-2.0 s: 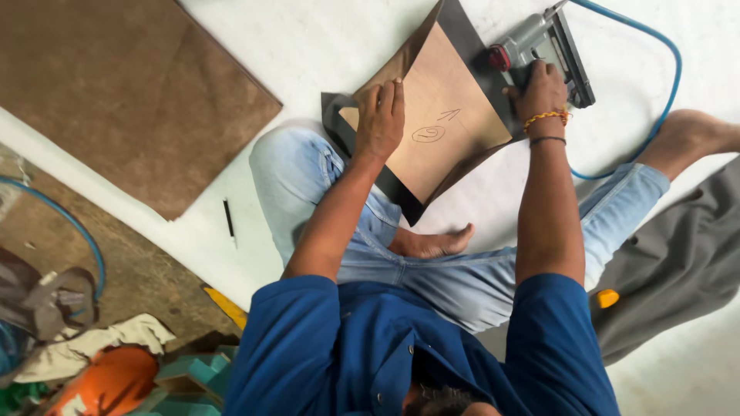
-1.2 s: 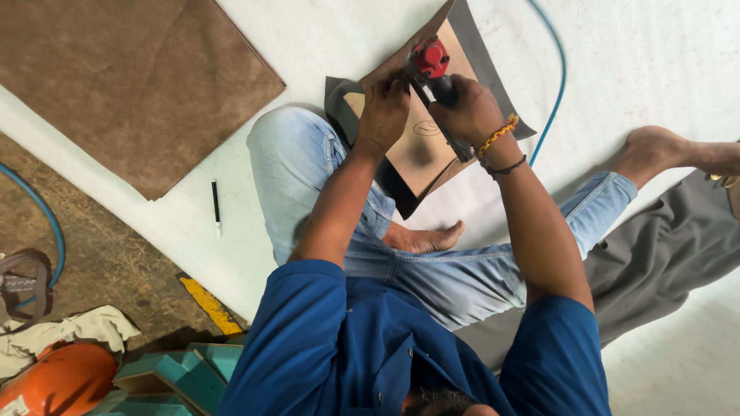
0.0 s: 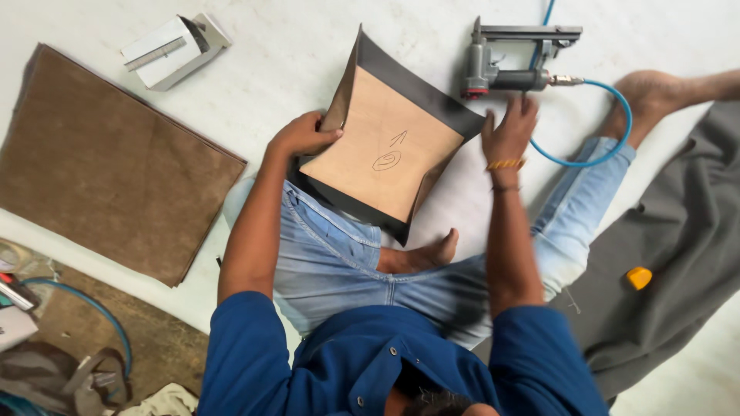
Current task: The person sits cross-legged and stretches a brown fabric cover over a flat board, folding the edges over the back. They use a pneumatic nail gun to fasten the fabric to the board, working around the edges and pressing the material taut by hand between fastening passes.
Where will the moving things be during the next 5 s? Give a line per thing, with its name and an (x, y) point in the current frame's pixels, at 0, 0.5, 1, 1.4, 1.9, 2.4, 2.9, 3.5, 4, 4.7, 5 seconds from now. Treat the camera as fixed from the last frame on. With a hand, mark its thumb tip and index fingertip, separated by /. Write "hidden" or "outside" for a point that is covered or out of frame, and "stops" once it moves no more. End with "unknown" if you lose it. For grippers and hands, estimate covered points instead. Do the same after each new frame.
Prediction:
padded board with brown fabric cover: (384, 141) (406, 133) (405, 146) (436, 164) (417, 171) (429, 185) (442, 185) (434, 186) (430, 186) (422, 189) (412, 185)
left hand: (344, 134)/(330, 121) (367, 96)/(381, 91) (397, 143)/(413, 136) (406, 116)/(406, 99) (412, 144)/(412, 109) (444, 181)/(426, 135) (424, 149)/(435, 122) (449, 197)/(453, 156) (433, 212)/(434, 172) (433, 144)/(431, 103) (411, 145)/(415, 120)
right hand: (488, 109)/(511, 90) (429, 140)/(421, 134) (417, 161)/(422, 143) (448, 164)/(467, 134) (428, 165)/(438, 139) (451, 177)/(443, 160) (479, 160)/(466, 172) (455, 170)/(447, 165) (453, 167)/(444, 173) (444, 164)/(433, 171) (441, 163)/(431, 170)

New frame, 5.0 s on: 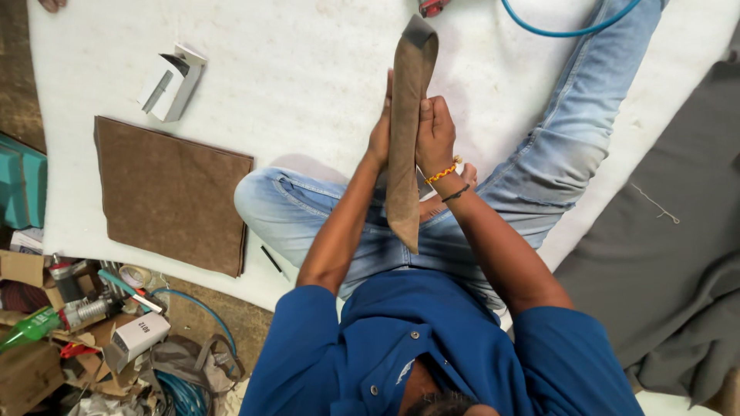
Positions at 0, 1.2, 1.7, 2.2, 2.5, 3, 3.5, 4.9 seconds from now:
padded board with brown fabric cover: (406, 136) (388, 135) (389, 138) (378, 128) (264, 69) (357, 107) (392, 106) (449, 85)
gray and red pneumatic nail gun with blue hose: (434, 6) outside (434, 124) (451, 55) outside outside stops
left hand: (388, 95)/(391, 69) (379, 134)/(357, 81) (380, 130)/(362, 73) (373, 128)/(323, 71) (252, 134)/(228, 100) (334, 70)/(353, 43) (354, 71)/(352, 54) (401, 98)/(398, 66)
right hand: (425, 103)/(421, 114) (475, 14)/outside (443, 143)/(440, 117) (467, 67)/(474, 45) (487, 14)/(481, 4) (371, 57)/(361, 44) (402, 94)/(401, 65) (494, 42)/(471, 40)

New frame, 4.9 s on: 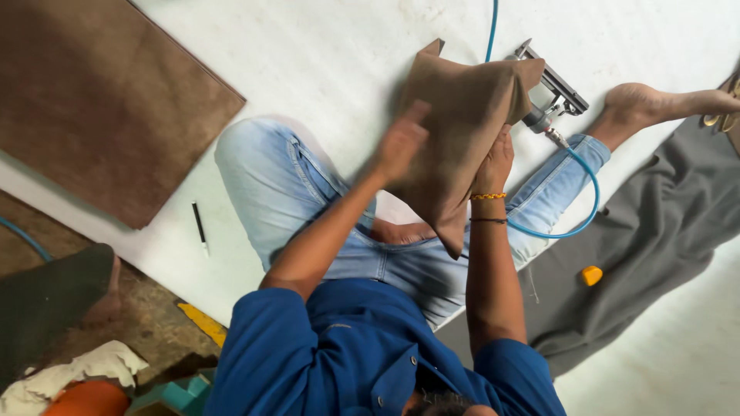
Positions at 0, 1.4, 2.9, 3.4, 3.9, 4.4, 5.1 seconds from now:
padded board with brown fabric cover: (460, 139) (466, 149) (395, 155) (398, 127) (395, 139) (378, 121) (374, 120)
gray and red pneumatic nail gun with blue hose: (546, 95) (546, 95) (546, 95) (546, 95) (546, 95) (546, 95) (517, 109)
left hand: (422, 128)/(427, 98) (390, 141)/(381, 120) (449, 104)/(449, 50) (403, 60)/(409, 37) (411, 127)/(401, 77) (371, 105)/(367, 68) (365, 122)/(383, 74)
right hand: (508, 128)/(488, 114) (510, 155)/(511, 135) (423, 124)/(411, 121) (430, 109)/(410, 118) (417, 114)/(401, 125) (401, 105)/(388, 118) unknown

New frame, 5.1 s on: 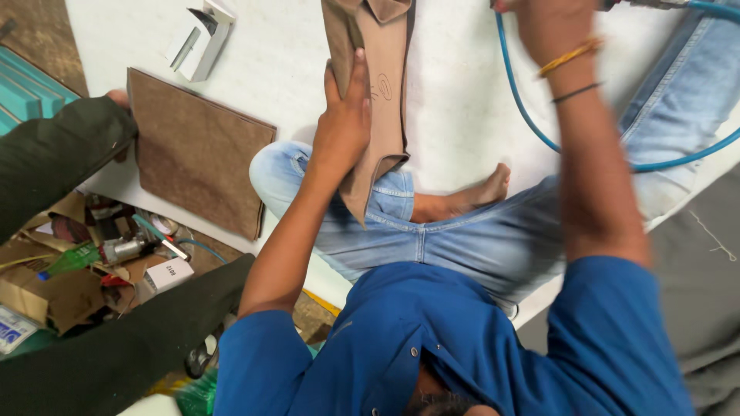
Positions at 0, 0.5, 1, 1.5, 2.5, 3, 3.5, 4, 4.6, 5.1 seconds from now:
padded board with brown fabric cover: (372, 98) (367, 93) (369, 93) (376, 73) (384, 9) (446, 51) (461, 82) (449, 154) (461, 172) (465, 171)
gray and red pneumatic nail gun with blue hose: (507, 14) (486, 36) (419, 87) outside outside (700, 156) (664, 155) stops
left hand: (366, 103)/(356, 49) (354, 99)/(344, 44) (355, 95)/(347, 38) (378, 74)/(332, 23) (379, 16)/outside (456, 83)/(403, 19) (484, 123)/(427, 55) (464, 193)/(424, 142) (452, 70)/(499, 49) (533, 63)/(521, 76)

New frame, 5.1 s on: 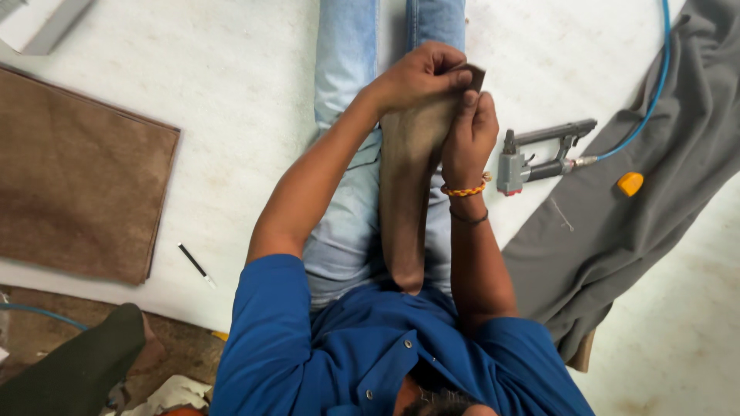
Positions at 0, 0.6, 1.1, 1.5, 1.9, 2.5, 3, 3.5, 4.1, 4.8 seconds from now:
padded board with brown fabric cover: (414, 173) (401, 177) (399, 189) (399, 176) (401, 196) (387, 178) (366, 169) stops
gray and red pneumatic nail gun with blue hose: (538, 158) (538, 158) (538, 158) (538, 158) (538, 158) (538, 158) (538, 158) (535, 155) (469, 120) (442, 122)
left hand: (473, 79)/(458, 89) (379, 105)/(390, 79) (425, 127)/(415, 74) (436, 169)/(391, 90) (440, 161)/(427, 95) (397, 139)/(382, 91) (364, 130)/(358, 86) (360, 131)/(358, 83) (355, 138)/(353, 87) (352, 143)/(355, 93)
right hand: (474, 92)/(461, 112) (443, 82)/(420, 90) (431, 92)/(417, 90) (430, 87)/(410, 98) (425, 95)/(413, 96) (405, 87)/(394, 107) (413, 99)/(412, 94) (519, 176)/(530, 168) (460, 139)/(461, 137) (437, 144)/(431, 139)

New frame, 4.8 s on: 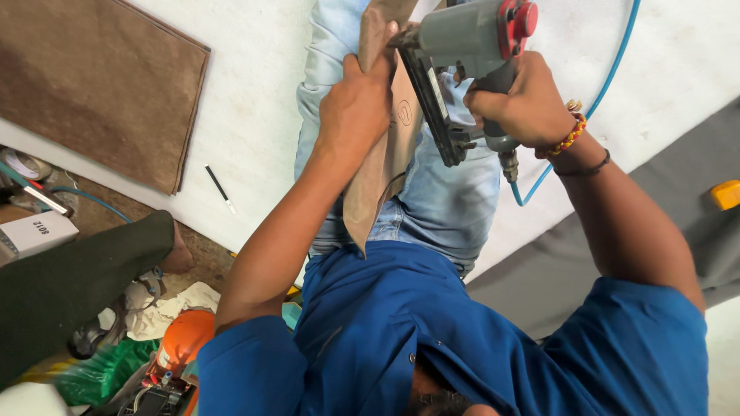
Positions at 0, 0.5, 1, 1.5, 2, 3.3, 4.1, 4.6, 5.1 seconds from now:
padded board with brown fabric cover: (388, 121) (389, 123) (389, 128) (402, 121) (418, 127) (403, 115) (390, 91) (387, 88) (392, 83)
gray and red pneumatic nail gun with blue hose: (474, 69) (458, 70) (448, 62) (614, 74) (572, 148) (564, 146) (540, 90) (456, 78) (449, 87)
left hand: (381, 88)/(390, 28) (380, 93)/(384, 63) (380, 92)/(386, 71) (421, 84)/(419, 22) (434, 149)/(401, 63) (393, 107)/(396, 55) (417, 104)/(415, 57) (414, 116)/(415, 74) (419, 118)/(425, 83)
right hand: (471, 99)/(465, 93) (466, 100)/(462, 91) (467, 96)/(463, 63) (589, 128)/(635, 93) (525, 128)/(529, 119) (488, 76)/(488, 89) (536, 142)/(540, 117) (466, 117)/(463, 91) (462, 132)/(460, 111)

